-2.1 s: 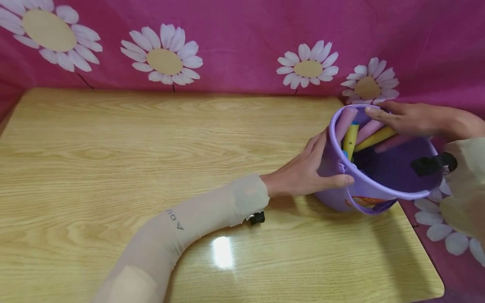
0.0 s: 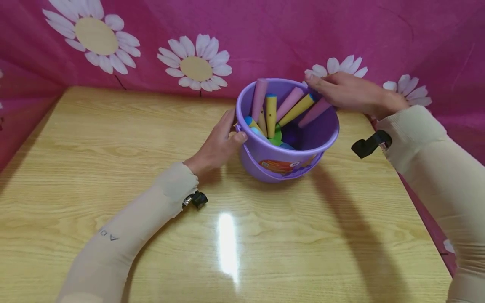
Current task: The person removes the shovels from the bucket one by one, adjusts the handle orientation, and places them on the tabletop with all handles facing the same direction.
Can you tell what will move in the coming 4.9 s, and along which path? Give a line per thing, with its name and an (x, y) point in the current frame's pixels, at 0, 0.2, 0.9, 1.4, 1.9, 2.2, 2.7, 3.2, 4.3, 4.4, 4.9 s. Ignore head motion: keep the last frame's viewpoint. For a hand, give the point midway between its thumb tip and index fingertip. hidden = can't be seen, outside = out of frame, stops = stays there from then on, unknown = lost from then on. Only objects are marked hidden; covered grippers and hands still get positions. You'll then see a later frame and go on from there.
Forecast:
purple plastic bucket: (285, 131) (278, 128) (278, 127) (270, 123) (258, 115) (254, 112) (251, 108) stops
left hand: (249, 119) (243, 115) (240, 114) (232, 112) (222, 103) (221, 100) (219, 97) (217, 95) (218, 80) (220, 82) (217, 84)
right hand: (304, 94) (307, 85) (311, 104) (303, 101) (295, 94) (291, 90) (288, 86) (288, 85) stops

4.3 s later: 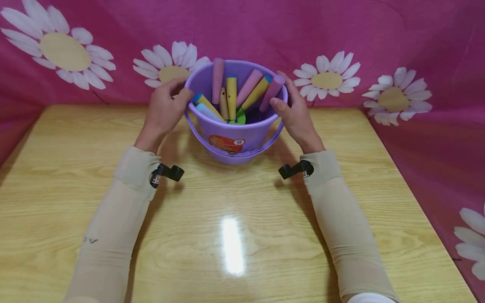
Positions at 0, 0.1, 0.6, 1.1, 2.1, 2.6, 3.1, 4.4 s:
left hand: (198, 88) (201, 89) (198, 92) (196, 99) stops
right hand: (276, 88) (276, 88) (278, 87) (277, 88) (275, 86) (277, 88) (271, 95) (254, 103)

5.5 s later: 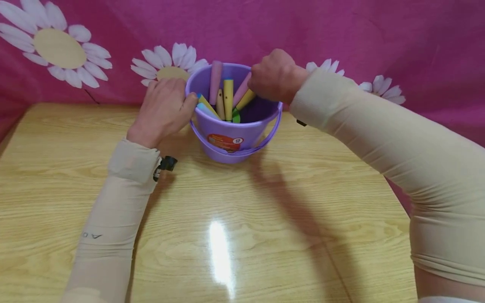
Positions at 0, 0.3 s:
right hand: (268, 89) (278, 84)

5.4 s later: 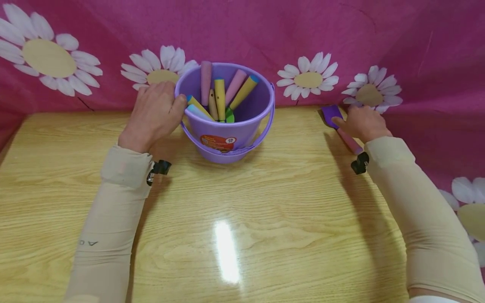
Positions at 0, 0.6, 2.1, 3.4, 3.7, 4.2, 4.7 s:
green trowel with yellow handle: (240, 96) (240, 96) (240, 96) (231, 112) (232, 111) (235, 109) (238, 105)
right hand: (338, 124) (325, 109) (250, 88) (242, 101) (242, 101) (245, 98) (251, 92)

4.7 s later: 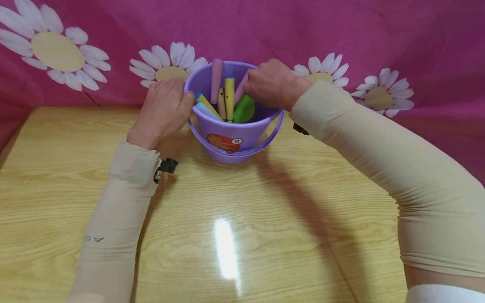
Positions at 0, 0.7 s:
green trowel with yellow handle: (247, 104) (257, 95)
right hand: (261, 91) (280, 86)

